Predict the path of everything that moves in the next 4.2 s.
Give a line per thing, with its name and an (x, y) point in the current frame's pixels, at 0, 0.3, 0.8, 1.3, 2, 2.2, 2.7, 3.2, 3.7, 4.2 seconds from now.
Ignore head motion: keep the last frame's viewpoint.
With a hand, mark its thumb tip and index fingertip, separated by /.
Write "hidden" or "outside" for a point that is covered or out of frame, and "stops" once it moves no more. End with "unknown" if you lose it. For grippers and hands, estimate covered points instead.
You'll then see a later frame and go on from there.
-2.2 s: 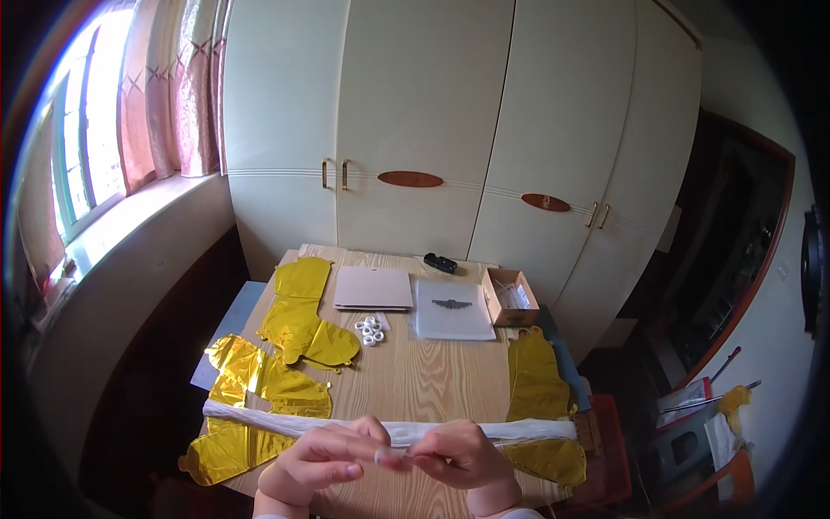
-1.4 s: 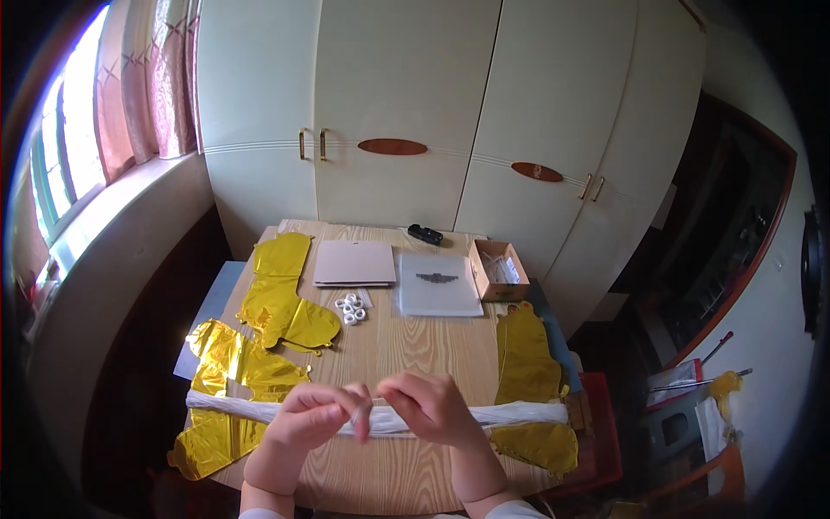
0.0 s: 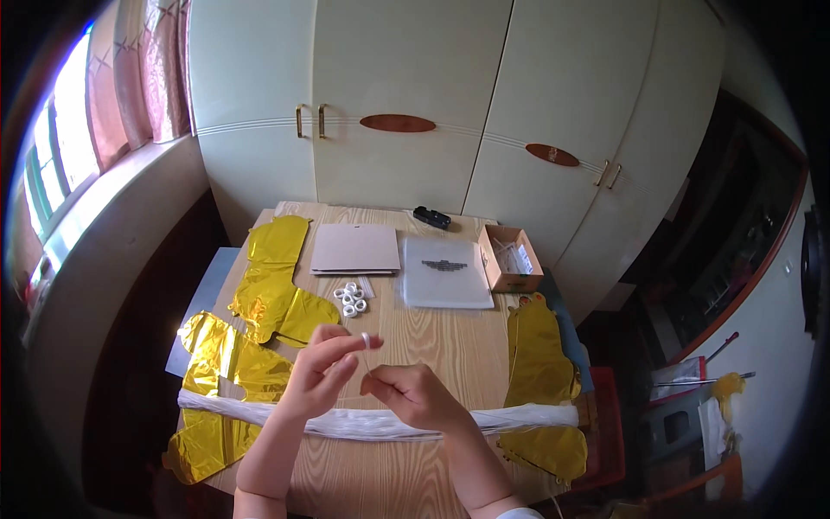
white ribbon coil: (366, 341) (359, 335) (366, 376) (358, 335) (376, 362) (375, 340) (380, 355) (370, 331) (380, 352) (372, 338)
left hand: (356, 360)/(368, 358) (352, 354)/(360, 356) (354, 371)/(367, 369) (353, 351)/(364, 356) (368, 358)/(376, 356) (368, 355)/(379, 350) (372, 363)/(380, 354) (365, 344)/(373, 331) (376, 357)/(385, 360) (366, 343)/(378, 336)
right hand: (375, 381)/(374, 381) (376, 377)/(376, 382) (384, 369)/(383, 368) (373, 365)/(373, 365) (383, 368)/(383, 366) (375, 367)/(376, 364) (385, 358)/(387, 356) (374, 352)/(376, 347) (382, 346)/(381, 345) (376, 356)/(371, 351)

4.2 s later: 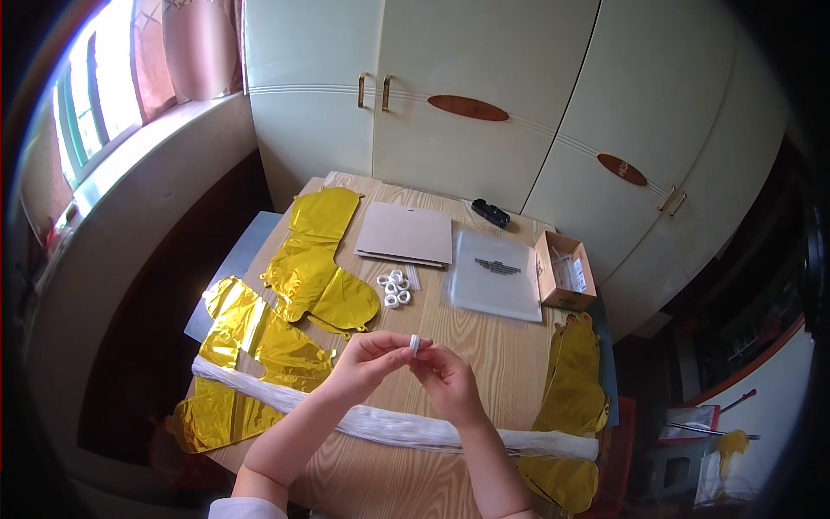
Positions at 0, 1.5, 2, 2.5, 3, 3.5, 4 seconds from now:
white ribbon coil: (414, 344) (402, 281) (405, 285) hidden hidden hidden hidden
left hand: (407, 350)/(422, 343) (320, 292)/(317, 289) (317, 293)/(314, 286) (314, 289)/(311, 284) (363, 331)/(364, 324) (388, 347)/(388, 344) (414, 390)/(412, 380)
right hand: (414, 363)/(409, 357) (402, 284)/(407, 284) (410, 284)/(414, 280) (397, 297)/(398, 289) (395, 420)/(388, 416) (401, 427)/(400, 422) (415, 422)/(423, 415)

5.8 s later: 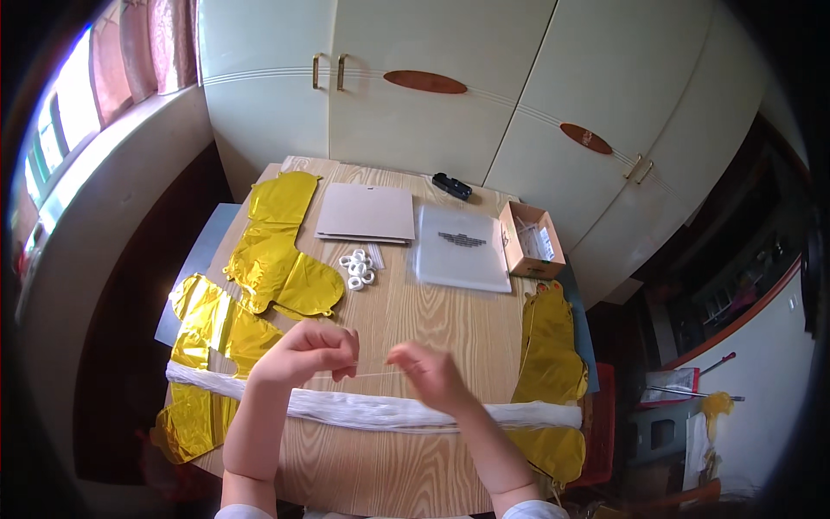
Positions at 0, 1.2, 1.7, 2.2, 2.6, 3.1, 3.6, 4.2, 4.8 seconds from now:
white ribbon coil: (353, 372) (370, 336) (383, 379) (382, 336) (388, 381) (383, 353) (388, 383) (393, 360) (399, 340)
left hand: (345, 352)/(348, 367) (358, 354)/(372, 359) (372, 368)/(383, 369) (373, 359)/(381, 357) (375, 377)/(386, 375) (376, 366)/(382, 367) (380, 377)/(386, 375) (385, 365)/(400, 364) (386, 355)/(401, 339)
right hand: (389, 361)/(387, 365) (379, 390)/(382, 386) (399, 375)/(396, 375) (386, 388)/(389, 385) (395, 379)/(399, 378) (387, 387)/(388, 387) (398, 369)/(398, 369) (399, 354)/(402, 352) (398, 358)/(409, 357)

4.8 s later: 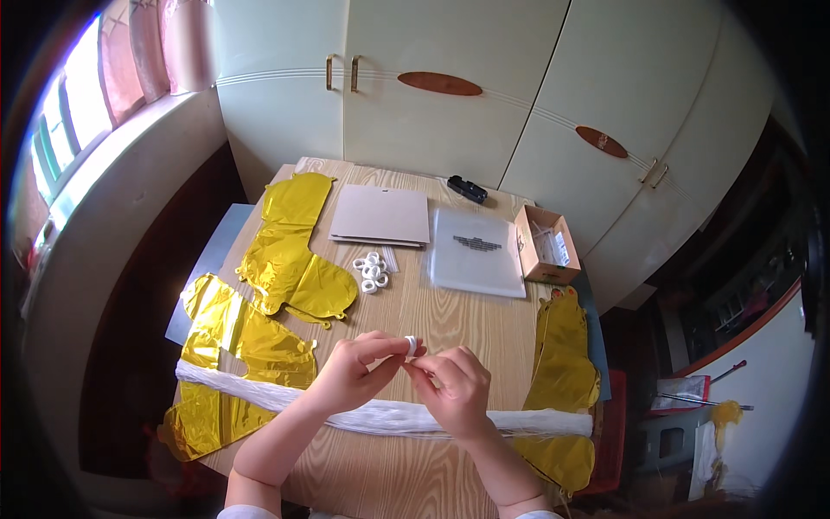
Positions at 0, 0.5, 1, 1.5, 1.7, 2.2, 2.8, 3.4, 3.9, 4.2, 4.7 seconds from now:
white ribbon coil: (411, 346) (417, 366) (413, 366) (410, 377) (403, 374) (400, 364) (356, 272) hidden hidden hidden hidden
left hand: (398, 361)/(414, 346) (411, 382)/(416, 371) (409, 375)/(413, 372) (407, 381)/(409, 384) (401, 382)/(403, 382) (393, 365)/(391, 354) (270, 285)/(270, 273) (259, 306)/(263, 294) (258, 307)/(260, 295) (316, 336)/(319, 329) (397, 383)/(400, 377)
right hand: (409, 365)/(421, 363) (409, 373)/(429, 364) (420, 376)/(417, 367) (417, 382)/(412, 368) (411, 381)/(408, 370) (407, 365)/(407, 359) (357, 269)/(357, 265) (364, 267)/(363, 269) (320, 280)/(306, 274) outside outside

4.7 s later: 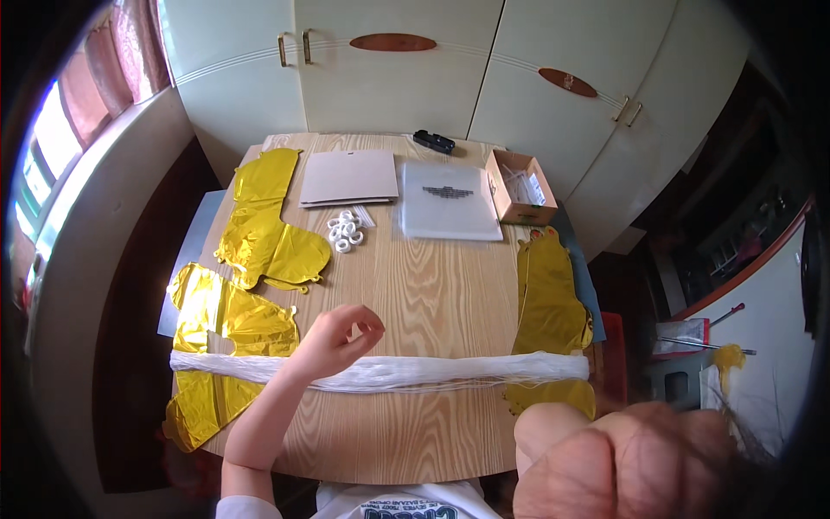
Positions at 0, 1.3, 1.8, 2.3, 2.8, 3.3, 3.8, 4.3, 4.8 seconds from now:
white ribbon coil: hidden hidden hidden hidden (378, 353) (372, 326) (365, 292) (367, 324) (338, 299)
left hand: (377, 335)/(380, 329) (368, 372)/(368, 365) (368, 372)/(368, 365) (369, 372)/(369, 365) (371, 367)/(373, 357) (387, 338)/(389, 334) (342, 292)/(344, 276) (347, 323)/(357, 323) (334, 308)/(342, 320)
right hand: (680, 518)/outside (421, 330)/(422, 324) (394, 364)/(394, 363) (390, 363)/(387, 364) (387, 351)/(393, 346) (383, 366)/(363, 351) (387, 311)/(390, 321) (379, 329)/(382, 336) (354, 336)/(359, 337)

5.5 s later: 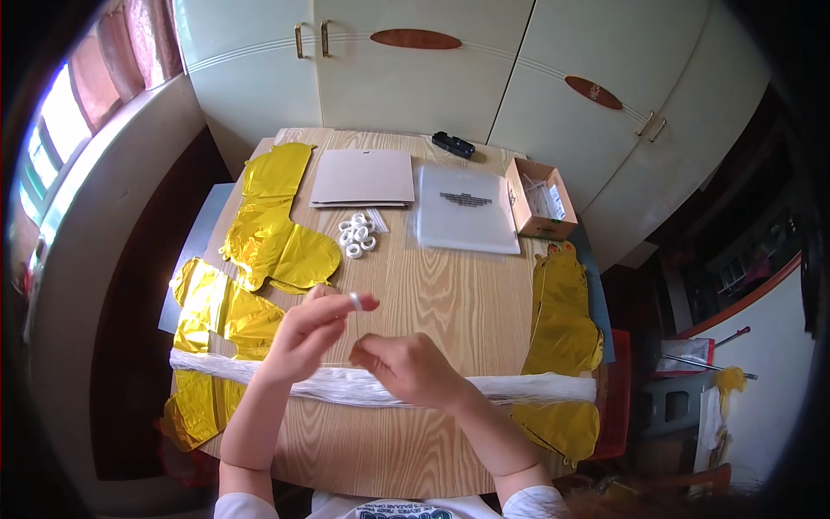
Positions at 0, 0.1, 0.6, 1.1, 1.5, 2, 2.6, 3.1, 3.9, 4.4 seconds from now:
white ribbon coil: (355, 302) (360, 347) (350, 312) (353, 356) (346, 332) (367, 348) (361, 309) (367, 310) (368, 308) (378, 335)
left hand: (341, 324)/(358, 327) (342, 339)/(363, 334) (342, 329)/(358, 337) (342, 341)/(354, 349) (340, 345)/(355, 354) (349, 339)/(365, 338) (354, 328)/(367, 318) (360, 326)/(378, 306) (369, 327)/(377, 309) (380, 350)/(384, 340)
right hand: (361, 352)/(365, 351) (365, 352)/(369, 351) (370, 348)/(375, 352) (371, 352)/(378, 354) (363, 349)/(366, 347) (373, 342)/(377, 340) (369, 343)/(373, 340) (377, 321)/(376, 314) (385, 318)/(389, 315) (391, 337)/(384, 322)

